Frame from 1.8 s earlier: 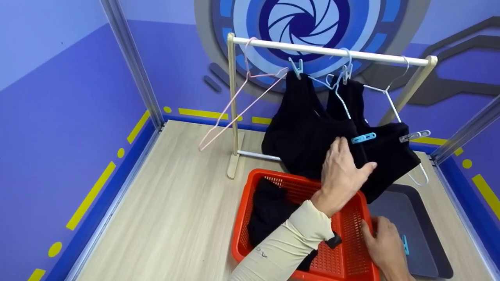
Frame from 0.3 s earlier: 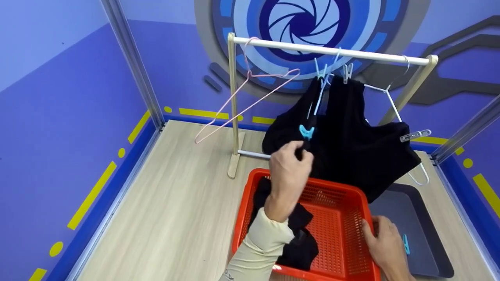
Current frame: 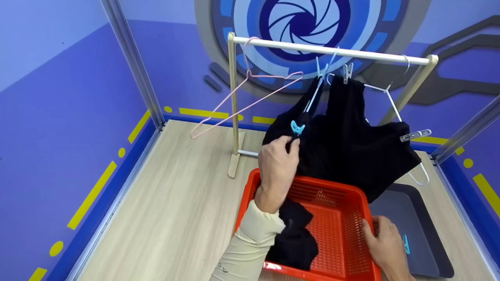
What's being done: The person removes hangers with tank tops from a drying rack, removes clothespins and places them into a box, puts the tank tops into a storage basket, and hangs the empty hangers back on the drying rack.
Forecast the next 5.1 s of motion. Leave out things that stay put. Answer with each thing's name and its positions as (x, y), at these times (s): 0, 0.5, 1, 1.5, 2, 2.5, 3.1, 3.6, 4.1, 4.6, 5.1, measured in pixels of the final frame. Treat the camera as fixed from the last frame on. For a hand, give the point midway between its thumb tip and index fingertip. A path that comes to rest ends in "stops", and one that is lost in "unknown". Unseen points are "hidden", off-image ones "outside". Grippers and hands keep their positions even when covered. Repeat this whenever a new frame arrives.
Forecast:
light blue hanger: (316, 94) (311, 92) (302, 92) (289, 88) (288, 89) (290, 88) (302, 139) (302, 169) (296, 179) (300, 173) (306, 173)
black tank top: (305, 144) (303, 141) (296, 141) (286, 139) (285, 138) (287, 140) (294, 166) (295, 185) (301, 196) (302, 200) (303, 201)
bright blue clothespin: (297, 128) (283, 118) (267, 112) (246, 111) (242, 106) (232, 113) (235, 147) (227, 170) (217, 170) (237, 170) (249, 171)
pale teal clothespin: (320, 67) (328, 74) (326, 74) (321, 70) (325, 67) (341, 60) (361, 124) (380, 156) (408, 182) (380, 168) (365, 168)
pale teal clothespin: (323, 72) (332, 78) (329, 78) (324, 73) (328, 71) (342, 68) (362, 134) (380, 169) (407, 198) (379, 180) (365, 178)
left hand: (299, 143) (283, 135) (269, 128) (248, 125) (245, 121) (235, 126) (234, 157) (229, 179) (223, 181) (242, 180) (250, 181)

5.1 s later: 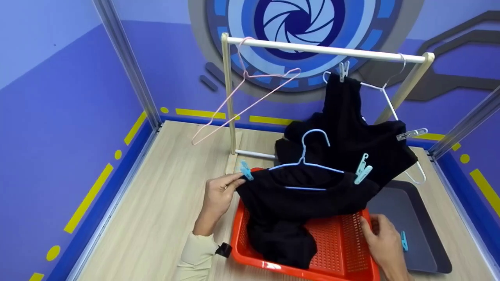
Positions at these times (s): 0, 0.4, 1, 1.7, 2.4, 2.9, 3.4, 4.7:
light blue hanger: (303, 172) (305, 184) (306, 186) (307, 189) stops
black tank top: (301, 199) (302, 209) (302, 212) stops
bright blue clothespin: (246, 171) (249, 177) (252, 180) stops
pale teal clothespin: (362, 165) (368, 185) (365, 189) (364, 192) (363, 194) (364, 195) (366, 199) (389, 195)
pale teal clothespin: (362, 175) (367, 195) (365, 198) (365, 201) (381, 238) stops
left hand: (247, 181) (250, 185) (253, 188) (254, 190) stops
right hand: (366, 219) (369, 221) (368, 222) (377, 216) (366, 194) (367, 199) (368, 204) (391, 201)

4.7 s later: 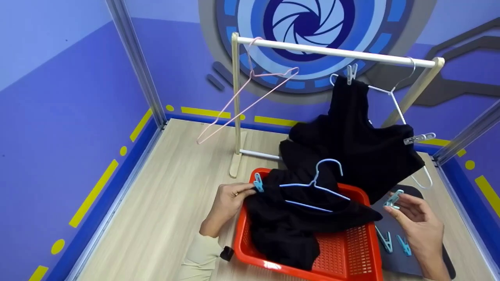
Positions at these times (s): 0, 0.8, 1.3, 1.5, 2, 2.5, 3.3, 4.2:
pale teal clothespin: (394, 199) (390, 201) (388, 210) (388, 213) (387, 215) (386, 215) (384, 220) (384, 220)
right hand: (396, 205) (389, 204) (389, 213) (389, 217) (387, 219) (386, 219) (390, 207) (311, 202)

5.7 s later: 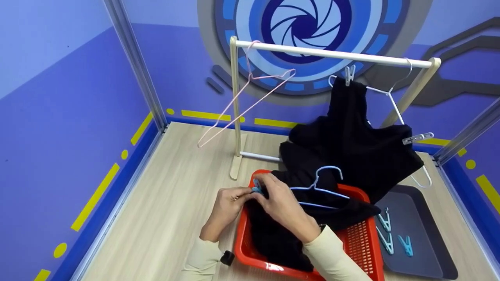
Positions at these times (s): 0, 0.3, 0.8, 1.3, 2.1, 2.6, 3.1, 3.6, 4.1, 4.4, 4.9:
black tank top: (311, 212) (311, 212) (312, 213) (312, 213) (284, 217) (300, 215) (306, 215) stops
bright blue clothespin: (257, 187) (257, 187) (260, 186) (261, 181) (286, 199) (311, 204) (340, 202) (375, 206) (405, 217) (413, 218) (410, 220)
right hand: (256, 189) (257, 189) (261, 187) (262, 183) (286, 201) (310, 207) (340, 203) (374, 207) (404, 215) (412, 218) (415, 219)

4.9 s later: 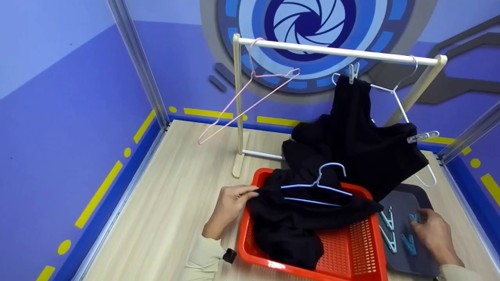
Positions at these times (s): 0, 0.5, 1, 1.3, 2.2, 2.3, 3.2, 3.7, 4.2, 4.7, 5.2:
light blue hanger: (316, 190) (316, 190) (316, 190) (316, 190) (316, 191) (316, 191) (316, 191) (316, 193) (330, 189) (345, 183) (347, 180)
black tank top: (309, 214) (308, 214) (308, 214) (309, 214) (309, 214) (309, 214) (307, 214) (305, 216) (305, 210) (304, 204) (302, 201)
bright blue clothespin: (414, 219) (416, 225) (415, 227) (412, 226) hidden hidden (417, 231) stops
left hand: (261, 194) (261, 194) (261, 194) (261, 194) (261, 194) (261, 194) (261, 194) (261, 194) (256, 190) (250, 187) (244, 182)
right hand: (418, 218) (421, 224) (420, 227) (421, 224) (390, 205) (385, 203) (339, 193) (338, 195) (355, 195) (371, 193) (373, 192)

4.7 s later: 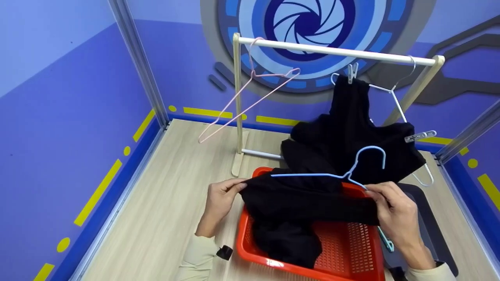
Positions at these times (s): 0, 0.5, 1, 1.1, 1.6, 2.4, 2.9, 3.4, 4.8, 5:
light blue hanger: (344, 182) (346, 179) (353, 176) (351, 177) (345, 175) (312, 195) (301, 197) (290, 193) (259, 147) (258, 145)
black tank top: (303, 203) (300, 199) (300, 200) (300, 200) (302, 204) (303, 215) (305, 216) (308, 215) (306, 206) (306, 205)
left hand: (249, 185) (243, 181) (243, 180) (244, 181) (260, 192) (273, 190) (267, 194) (258, 192) (236, 178) (235, 176)
right hand: (369, 192) (371, 191) (376, 189) (375, 190) (369, 186) (338, 198) (346, 197) (365, 202) (323, 219) (320, 222)

